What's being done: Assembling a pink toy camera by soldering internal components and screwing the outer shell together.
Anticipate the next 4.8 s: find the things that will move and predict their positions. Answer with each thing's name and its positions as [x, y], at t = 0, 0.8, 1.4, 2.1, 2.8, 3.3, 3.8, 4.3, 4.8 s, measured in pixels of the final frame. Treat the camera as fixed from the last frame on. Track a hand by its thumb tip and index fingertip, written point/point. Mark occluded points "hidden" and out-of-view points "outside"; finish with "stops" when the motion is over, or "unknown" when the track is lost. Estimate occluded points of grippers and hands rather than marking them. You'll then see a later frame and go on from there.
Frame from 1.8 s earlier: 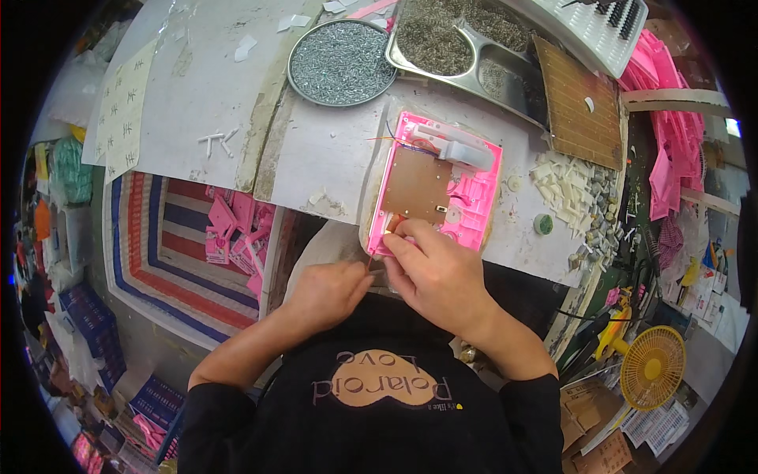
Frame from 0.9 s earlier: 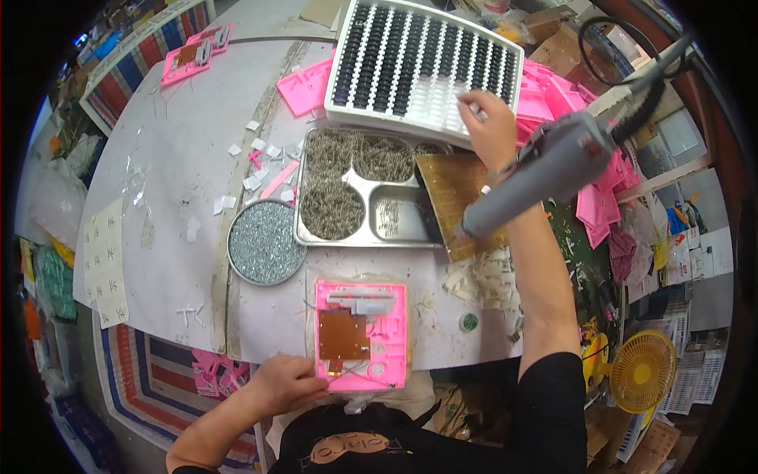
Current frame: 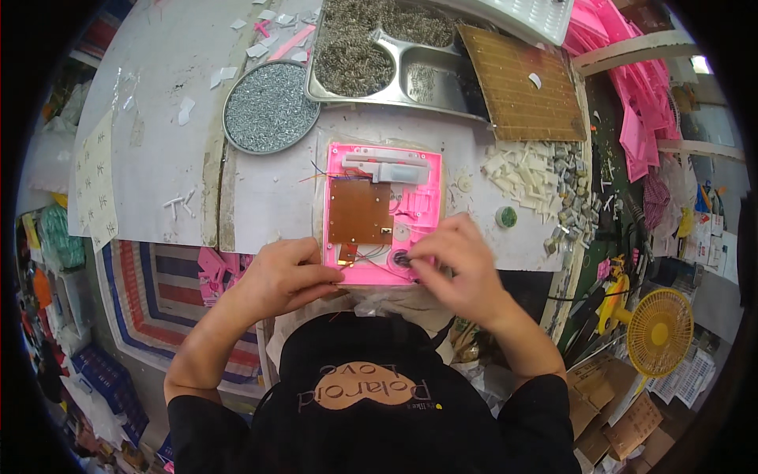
black round plastic wheel: [402, 258] [380, 269] [396, 258] stops
white plastic lever piece: hidden hidden hidden hidden [504, 175] [511, 181] [489, 104] [493, 112] [478, 119]
small metal spring: hidden hidden hidden hidden hidden hidden [453, 82] [457, 87] [444, 144]
left hand: [330, 290]/[335, 278] [328, 291]/[335, 278] [329, 289]/[338, 276] [328, 291]/[334, 278] [440, 78]/[437, 74] [438, 81]/[436, 72] [444, 77]/[440, 77] [444, 77]/[450, 76] [440, 62]/[426, 90]
right hand: [424, 254]/[422, 243] [388, 285]/[389, 272] [406, 269]/[409, 259] [414, 269]/[410, 257] [507, 178]/[513, 166] [526, 175]/[521, 168] [461, 92]/[461, 86] [463, 98]/[462, 85] [460, 102]/[464, 91]

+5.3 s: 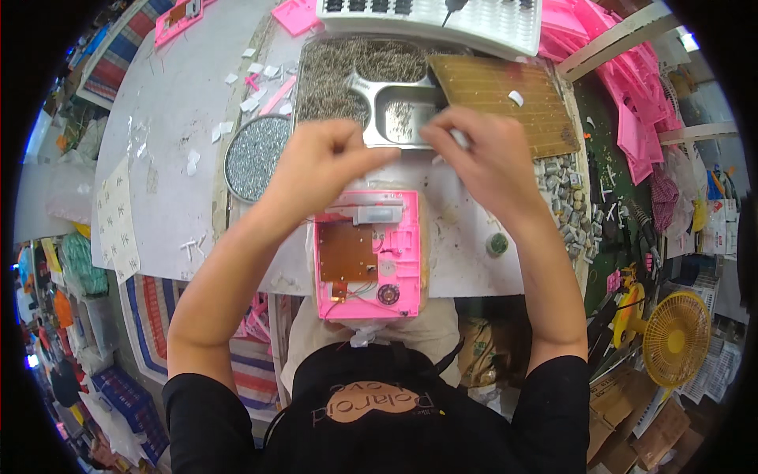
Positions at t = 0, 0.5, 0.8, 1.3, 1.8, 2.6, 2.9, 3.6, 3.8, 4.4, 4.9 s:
white plastic lever piece: [459, 139] [443, 320] [408, 333] [478, 316] [418, 271] [409, 270] stops
small metal spring: [409, 248] [396, 312] [419, 314] [454, 318] hidden hidden hidden hidden hidden hidden hidden
small silver motor: hidden hidden hidden hidden hidden hidden hidden [564, 239] [564, 236] [561, 226] [545, 280]
left hand: [389, 158]/[350, 178] [375, 307]/[392, 307] [385, 318]/[399, 319] [390, 270]/[395, 263] [362, 257]/[363, 252] [378, 282]/[388, 267] [369, 289]/[386, 272] [443, 253]/[454, 239] [490, 240]/[497, 225] [552, 222]/[541, 226] [552, 249]/[546, 242]
right hand: [433, 143]/[442, 146] [398, 312]/[404, 300] [405, 344]/[388, 313] [478, 336]/[469, 304] [435, 285]/[432, 264] [406, 282]/[404, 265] [508, 255]/[510, 237] [553, 230]/[557, 229] [562, 232]/[565, 221] [552, 233]/[569, 211] [546, 288]/[553, 267]

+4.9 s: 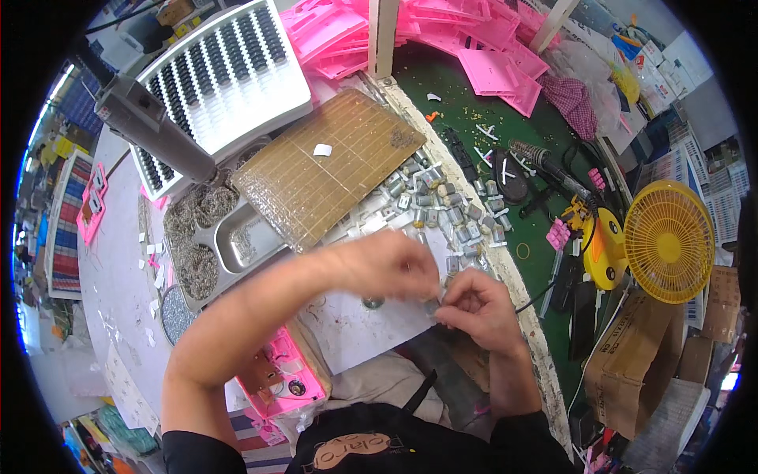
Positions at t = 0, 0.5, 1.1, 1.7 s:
small silver motor: [435, 306] [441, 310] [380, 287] [380, 291]
left hand: [426, 272]/[421, 266] [365, 117]/[366, 117] [314, 282]/[311, 273] [301, 393]/[301, 384]
right hand: [440, 313]/[439, 287] [451, 320]/[434, 287] [393, 295]/[378, 277] [388, 299]/[374, 280]

